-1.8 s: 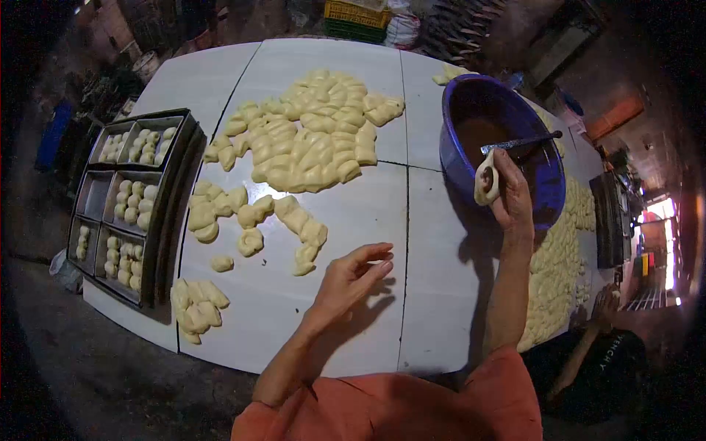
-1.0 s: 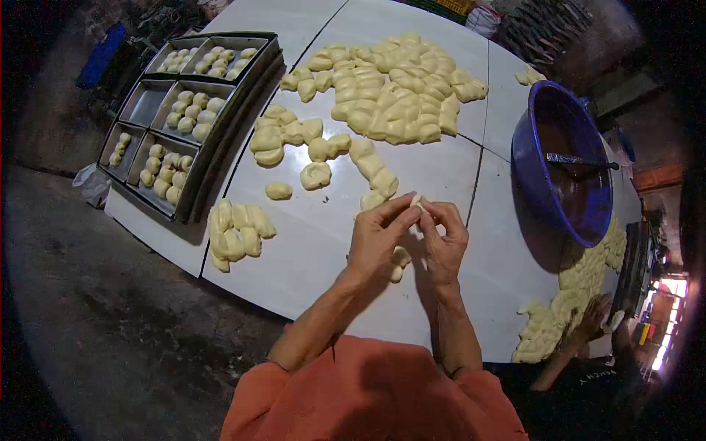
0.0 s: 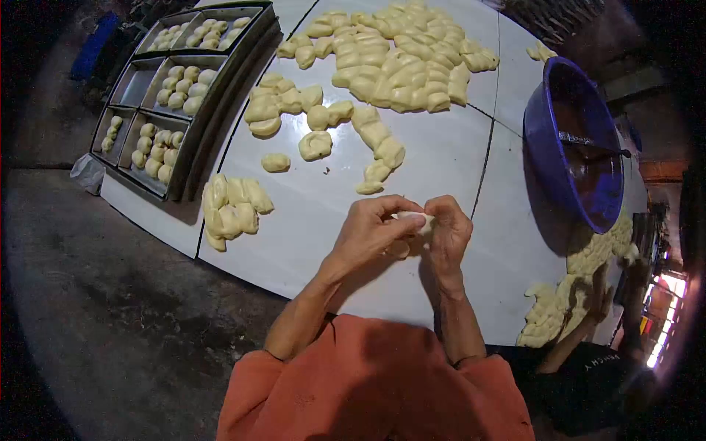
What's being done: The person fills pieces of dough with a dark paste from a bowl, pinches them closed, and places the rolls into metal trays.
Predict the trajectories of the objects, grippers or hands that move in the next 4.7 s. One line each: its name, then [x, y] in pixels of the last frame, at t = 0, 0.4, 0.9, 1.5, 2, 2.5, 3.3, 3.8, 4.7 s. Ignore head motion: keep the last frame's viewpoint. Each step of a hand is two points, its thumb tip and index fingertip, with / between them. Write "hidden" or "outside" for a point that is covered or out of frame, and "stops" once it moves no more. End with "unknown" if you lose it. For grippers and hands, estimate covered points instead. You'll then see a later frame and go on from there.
filled dough roll: [417, 222] [385, 268] [390, 263] [355, 260] [126, 174] [118, 149] stops
filled dough roll: [398, 249] [398, 249] [396, 248] [352, 250] [121, 162] [116, 139] stops
filled dough roll: [405, 232] [405, 232] [398, 232] [354, 235] [120, 149] [116, 130] hidden hidden hidden
filled dough roll: [107, 144] [107, 144] [107, 144] [107, 144] [107, 144] [107, 144] [93, 145] [90, 152] [100, 150]
left hand: [417, 220]/[418, 217] [369, 256]/[357, 230] [399, 281]/[385, 231] [365, 266]/[340, 217] [123, 176]/[109, 154] [114, 151]/[106, 133] [91, 142]/[92, 141] [83, 155]/[95, 147] [91, 156]/[91, 153]
right hand: [423, 207]/[428, 216] [393, 270]/[399, 266] [408, 235]/[407, 224] [365, 244]/[361, 229] [123, 148]/[128, 138] [116, 129]/[118, 121] [112, 123]/[112, 122] [89, 152]/[87, 147] [100, 144]/[106, 137]

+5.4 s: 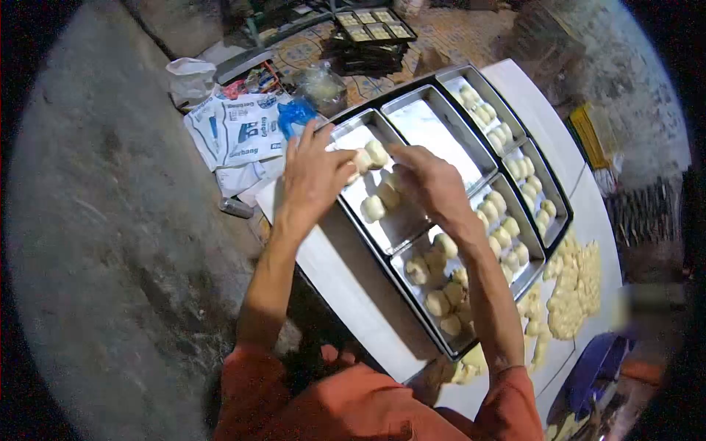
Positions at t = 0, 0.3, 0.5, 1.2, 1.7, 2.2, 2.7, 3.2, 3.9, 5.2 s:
pale dough piece: hidden hidden hidden [533, 369] [539, 378] [544, 377] [547, 404] [544, 394] [545, 397] [598, 381]
left hand: [351, 167]/[350, 150] [315, 148]/[315, 140] [300, 178]/[296, 159] [519, 374]/[522, 364] [535, 383]/[543, 373] [541, 371]/[547, 367] [532, 372]/[539, 364] [538, 394]/[541, 380] [542, 397]/[543, 391] [543, 388]/[544, 377]
right hand: [404, 172]/[396, 152] [541, 250]/[541, 238] [558, 327]/[558, 320] [528, 374]/[534, 366] [537, 376]/[540, 369] [543, 372]/[542, 368] [550, 402]/[550, 392] [550, 397]/[549, 386] [546, 398]/[546, 392] [603, 375]/[601, 375]

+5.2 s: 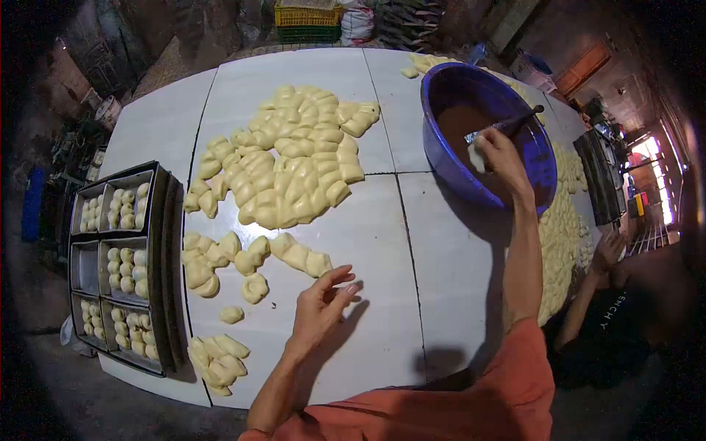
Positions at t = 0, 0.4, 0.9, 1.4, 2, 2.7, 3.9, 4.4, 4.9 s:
pale dough piece: [478, 155] [454, 175] [410, 211] [292, 269] [290, 288] [296, 300] hidden hidden hidden
pale dough piece: [318, 263] [318, 263] [318, 263] [318, 263] [318, 263] [318, 263] [336, 264] [385, 279] [347, 281]
left hand: [354, 289]/[350, 271] [348, 298]/[348, 283] [362, 263]/[375, 254] [275, 282]/[285, 269] [270, 289]/[278, 277] [278, 301]/[286, 293] [314, 275]/[317, 259] [314, 275]/[312, 244] [331, 292]/[325, 270]
right hand: [478, 139]/[477, 143] [449, 164]/[447, 166] [410, 178]/[401, 180] [283, 293]/[283, 268] [284, 312]/[276, 293] [284, 307]/[288, 285] [332, 271]/[328, 262] [400, 287]/[386, 259] [348, 280]/[356, 270]

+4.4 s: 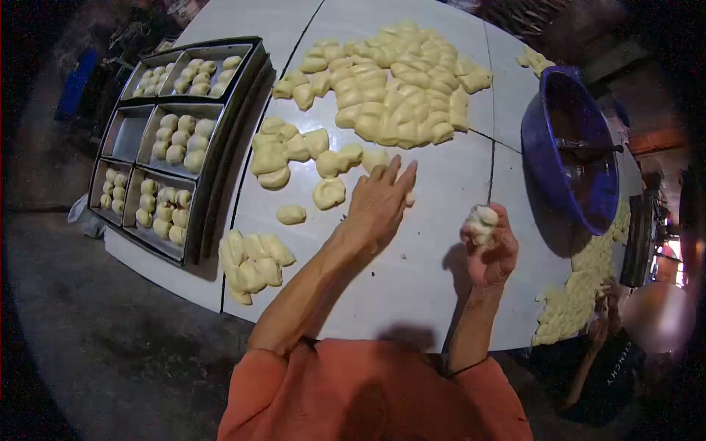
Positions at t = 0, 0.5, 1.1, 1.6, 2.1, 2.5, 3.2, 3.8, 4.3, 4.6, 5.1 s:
pale dough piece: [481, 226] [441, 215] [536, 178] [554, 168] [568, 161] [417, 201] [379, 216] [384, 224] [368, 224] [361, 241] [368, 252]
pale dough piece: [391, 178] [391, 178] [391, 178] [391, 178] [391, 178] [391, 178] [391, 178] [391, 178] [391, 178] [391, 178] [423, 205]
left hand: [401, 200]/[412, 168] [429, 218]/[424, 196] [473, 238]/[466, 183] [424, 234]/[424, 217] [433, 232]/[434, 215] [398, 194]/[416, 195] [370, 195]/[378, 192] [381, 223]/[388, 209] [348, 216]/[340, 198] [357, 260]/[352, 238] [376, 195]/[374, 170]
right hand: [497, 237]/[488, 207] [446, 213]/[454, 208] [559, 170]/[552, 162] [539, 159]/[533, 155] [576, 135]/[569, 136] [431, 189]/[427, 179] [377, 220]/[379, 200] [386, 210]/[393, 208] [379, 230]/[378, 221] [369, 243]/[368, 242] [382, 180]/[389, 162]

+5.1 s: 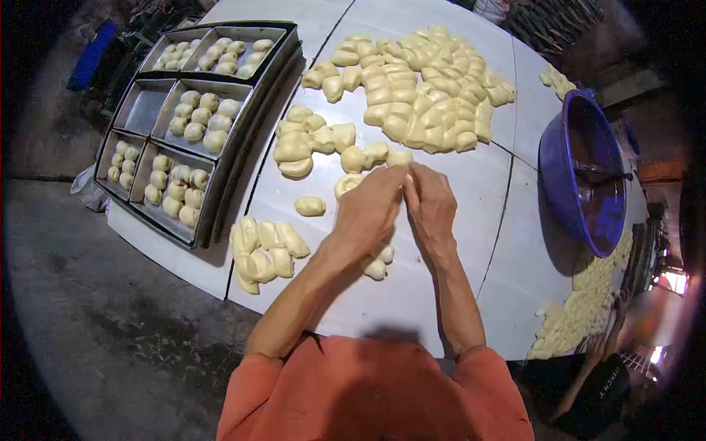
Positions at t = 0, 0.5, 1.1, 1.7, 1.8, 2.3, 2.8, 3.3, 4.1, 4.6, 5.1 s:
pale dough piece: [443, 212] [472, 244] [439, 224] [487, 224] [544, 204] [570, 195] [589, 188] [494, 205] [537, 200] [559, 197] [437, 225]
left hand: [401, 196]/[401, 171] [403, 199]/[414, 169] [432, 234]/[428, 206] [504, 249]/[481, 178] [494, 251]/[488, 195] [433, 252]/[432, 225] [453, 247]/[453, 227] [443, 212]/[454, 208] [424, 221]/[424, 213] [469, 221]/[471, 216] [421, 220]/[428, 213]
right hand: [406, 182]/[415, 165] [484, 232]/[472, 222] [448, 223]/[451, 217] [520, 211]/[511, 202] [567, 195]/[561, 189] [555, 172]/[550, 167] [600, 166]/[594, 165] [519, 182]/[507, 180] [562, 189]/[558, 190] [574, 176]/[565, 172] [425, 250]/[444, 210]

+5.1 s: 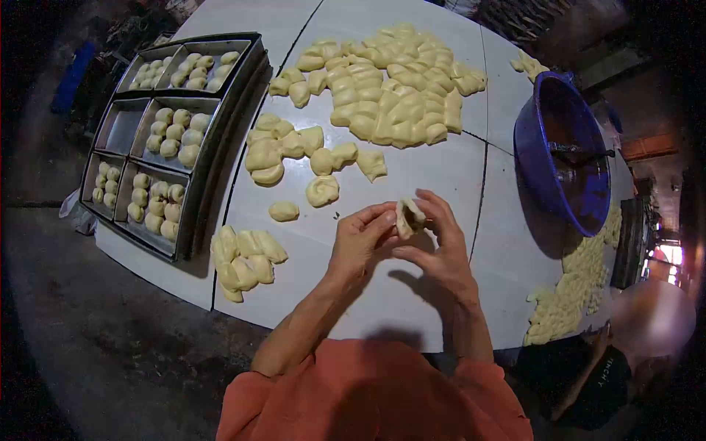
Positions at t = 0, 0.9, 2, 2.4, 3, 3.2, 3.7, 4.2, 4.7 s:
pale dough piece: [409, 218] [394, 233] [381, 269] [376, 269] [377, 270] [377, 270] [377, 270] hidden hidden
pale dough piece: [372, 165] [372, 165] [372, 165] [372, 165] [371, 157] [389, 195] [388, 240] [402, 229] [531, 179]
left hand: [391, 214]/[400, 207] [394, 236]/[397, 223] [343, 227]/[338, 205] [319, 248]/[317, 232] [322, 244]/[321, 230] [321, 243]/[319, 228] [383, 245]/[384, 236] [422, 236]/[406, 188] [417, 256]/[409, 219]
right hand: [397, 244]/[413, 202] [393, 248]/[401, 229] [387, 276]/[389, 263] [382, 273]/[386, 257] [367, 164]/[371, 152] [392, 194]/[387, 192] [387, 242]/[385, 225] [395, 238]/[395, 223] [551, 175]/[547, 166]

